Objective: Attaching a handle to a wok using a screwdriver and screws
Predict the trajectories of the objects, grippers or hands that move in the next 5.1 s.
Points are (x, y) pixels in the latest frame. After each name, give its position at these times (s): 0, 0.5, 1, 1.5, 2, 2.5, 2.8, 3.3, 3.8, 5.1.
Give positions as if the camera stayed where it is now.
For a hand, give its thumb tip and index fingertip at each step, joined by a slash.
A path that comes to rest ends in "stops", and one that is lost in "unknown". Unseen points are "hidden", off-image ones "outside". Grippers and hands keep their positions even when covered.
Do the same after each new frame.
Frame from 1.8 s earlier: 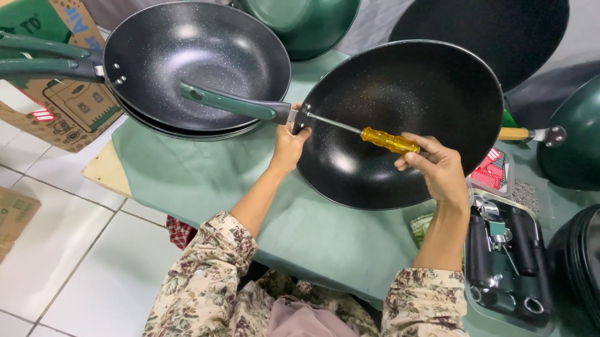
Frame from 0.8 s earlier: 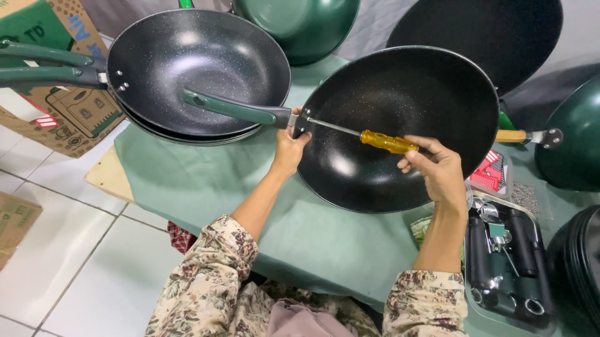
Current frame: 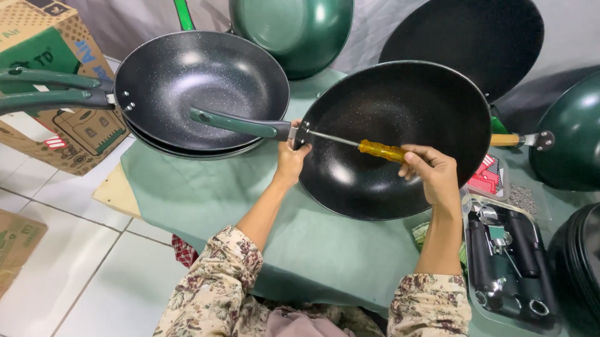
black wok with green handle: (389, 140) (388, 140) (383, 137) stops
right hand: (406, 155)/(405, 146) (408, 157)/(404, 148) (402, 154)/(398, 147) (401, 145)/(397, 142) (398, 157)/(399, 142) (395, 162)/(393, 145) (402, 150)/(395, 142) (399, 156)/(399, 141) (399, 156)/(399, 143) (404, 147)/(398, 140)

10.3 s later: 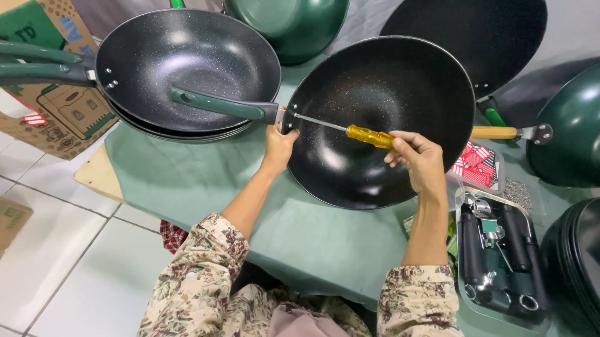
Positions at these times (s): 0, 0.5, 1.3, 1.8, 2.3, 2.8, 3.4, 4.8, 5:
left hand: (305, 126)/(295, 110) (303, 127)/(292, 108) (301, 129)/(293, 110) (297, 135)/(289, 126) (300, 132)/(290, 109) stops

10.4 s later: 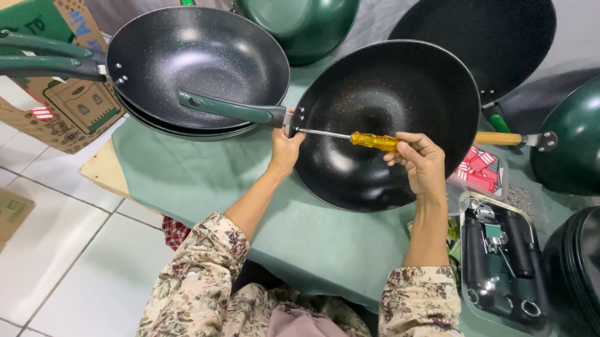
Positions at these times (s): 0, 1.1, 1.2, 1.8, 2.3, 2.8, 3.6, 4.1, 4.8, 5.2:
left hand: (306, 132)/(299, 109) (305, 136)/(299, 115) (305, 134)/(299, 113) (307, 134)/(301, 114) (307, 133)/(302, 119) (307, 132)/(302, 120) (305, 136)/(297, 135) (308, 136)/(299, 131) stops
right hand: (400, 144)/(397, 134) (397, 147)/(389, 139) (394, 155)/(392, 136) (395, 154)/(393, 137) (397, 146)/(389, 139) (394, 153)/(389, 142) (393, 154)/(384, 147) (390, 159)/(386, 146) (390, 157)/(384, 149) (388, 162)/(387, 146)

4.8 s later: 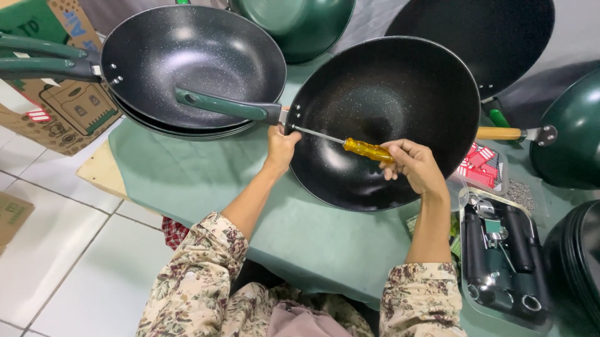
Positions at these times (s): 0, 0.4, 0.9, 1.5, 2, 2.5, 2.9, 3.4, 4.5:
right hand: (388, 153)/(382, 146) (387, 159)/(385, 143) (387, 157)/(385, 140) (392, 151)/(388, 137) (396, 141)/(389, 136) (394, 146)/(392, 134) (393, 150)/(391, 134) (396, 144)/(391, 133) (392, 147)/(385, 140)

